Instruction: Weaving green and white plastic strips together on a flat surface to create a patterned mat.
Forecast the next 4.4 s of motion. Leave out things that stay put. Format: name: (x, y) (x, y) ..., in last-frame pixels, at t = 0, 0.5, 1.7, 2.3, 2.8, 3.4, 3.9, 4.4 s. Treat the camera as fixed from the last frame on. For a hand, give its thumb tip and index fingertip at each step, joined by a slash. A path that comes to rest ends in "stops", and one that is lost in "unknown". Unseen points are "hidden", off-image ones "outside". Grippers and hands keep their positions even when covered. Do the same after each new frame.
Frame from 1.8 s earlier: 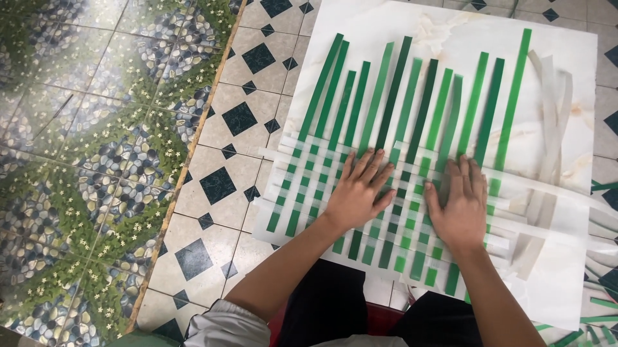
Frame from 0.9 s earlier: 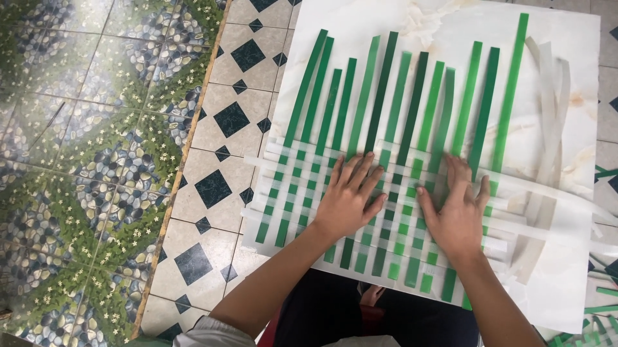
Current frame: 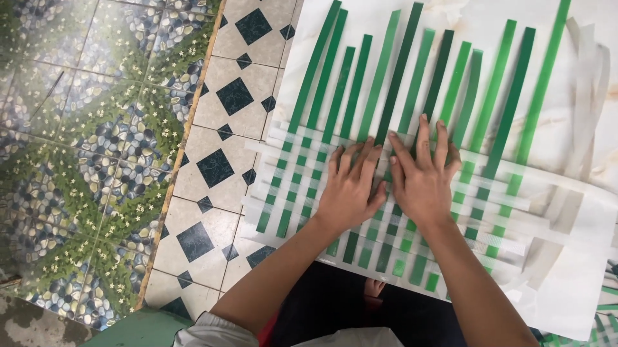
left hand: (383, 182)/(381, 145) (386, 182)/(381, 149) (346, 244)/(344, 267) (362, 277)/(360, 269) (374, 280)/(368, 277) (375, 298)/(367, 290) (376, 308)/(371, 298) (381, 315)/(373, 306)
right hand: (395, 156)/(390, 136) (391, 158)/(393, 138) (397, 158)/(405, 141) stops

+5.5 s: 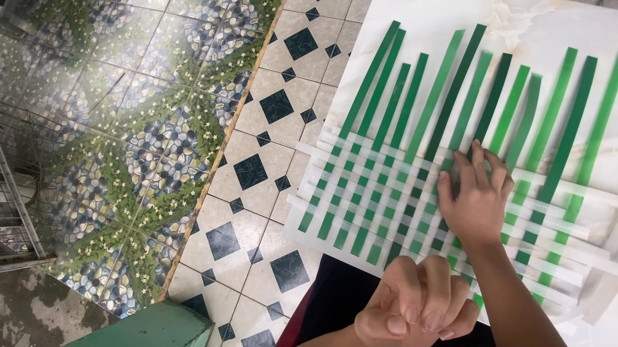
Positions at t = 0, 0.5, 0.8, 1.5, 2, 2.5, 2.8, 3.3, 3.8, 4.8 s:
left hand: (404, 326)/(412, 321) (408, 341)/(408, 335) (411, 343)/(410, 339) (407, 341)/(407, 330) (409, 341)/(409, 330) (414, 342)/(412, 335) (416, 343)/(413, 338) (415, 342)/(413, 337) (481, 317)/(478, 302) (426, 179)/(418, 149)

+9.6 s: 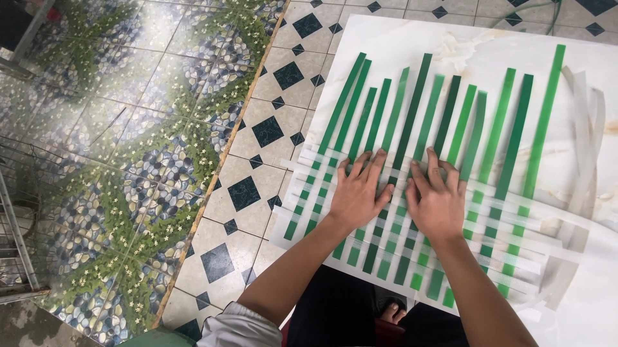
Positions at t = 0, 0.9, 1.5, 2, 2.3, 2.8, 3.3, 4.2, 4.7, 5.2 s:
left hand: (392, 185)/(385, 152) (392, 185)/(386, 152) (392, 186)/(388, 157) (388, 180)/(388, 154) (378, 163)/(397, 141) (380, 164)/(375, 125) (396, 154)/(374, 125) (398, 149)/(388, 134) (411, 147)/(400, 135) (410, 139)/(401, 138)

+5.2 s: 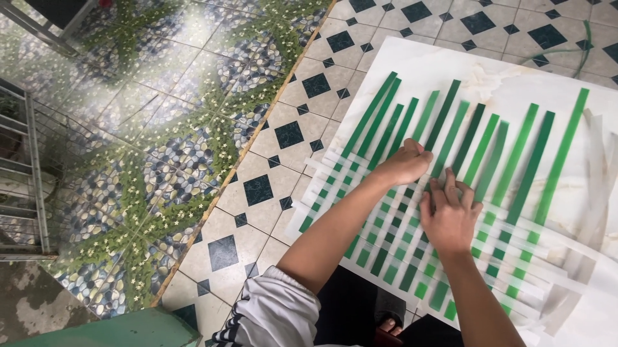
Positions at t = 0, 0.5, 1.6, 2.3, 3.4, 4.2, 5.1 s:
left hand: (430, 154)/(421, 154) (422, 160)/(417, 155) (411, 159)/(408, 154) (412, 160)/(407, 153) (399, 184)/(411, 161) (401, 193)/(404, 162) (405, 193)/(403, 155)

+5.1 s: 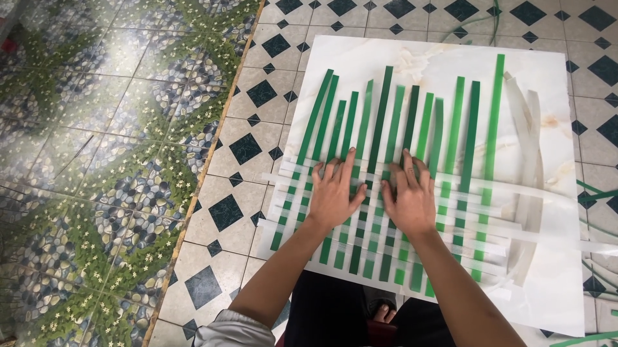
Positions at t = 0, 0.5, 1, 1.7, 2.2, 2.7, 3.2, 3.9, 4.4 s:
left hand: (363, 185)/(353, 149) (365, 185)/(357, 151) (352, 179)/(318, 143) (354, 180)/(322, 142) (355, 180)/(321, 142) (354, 180)/(325, 143) (355, 179)/(325, 142) (339, 128)/(314, 108) (333, 123)/(310, 110)

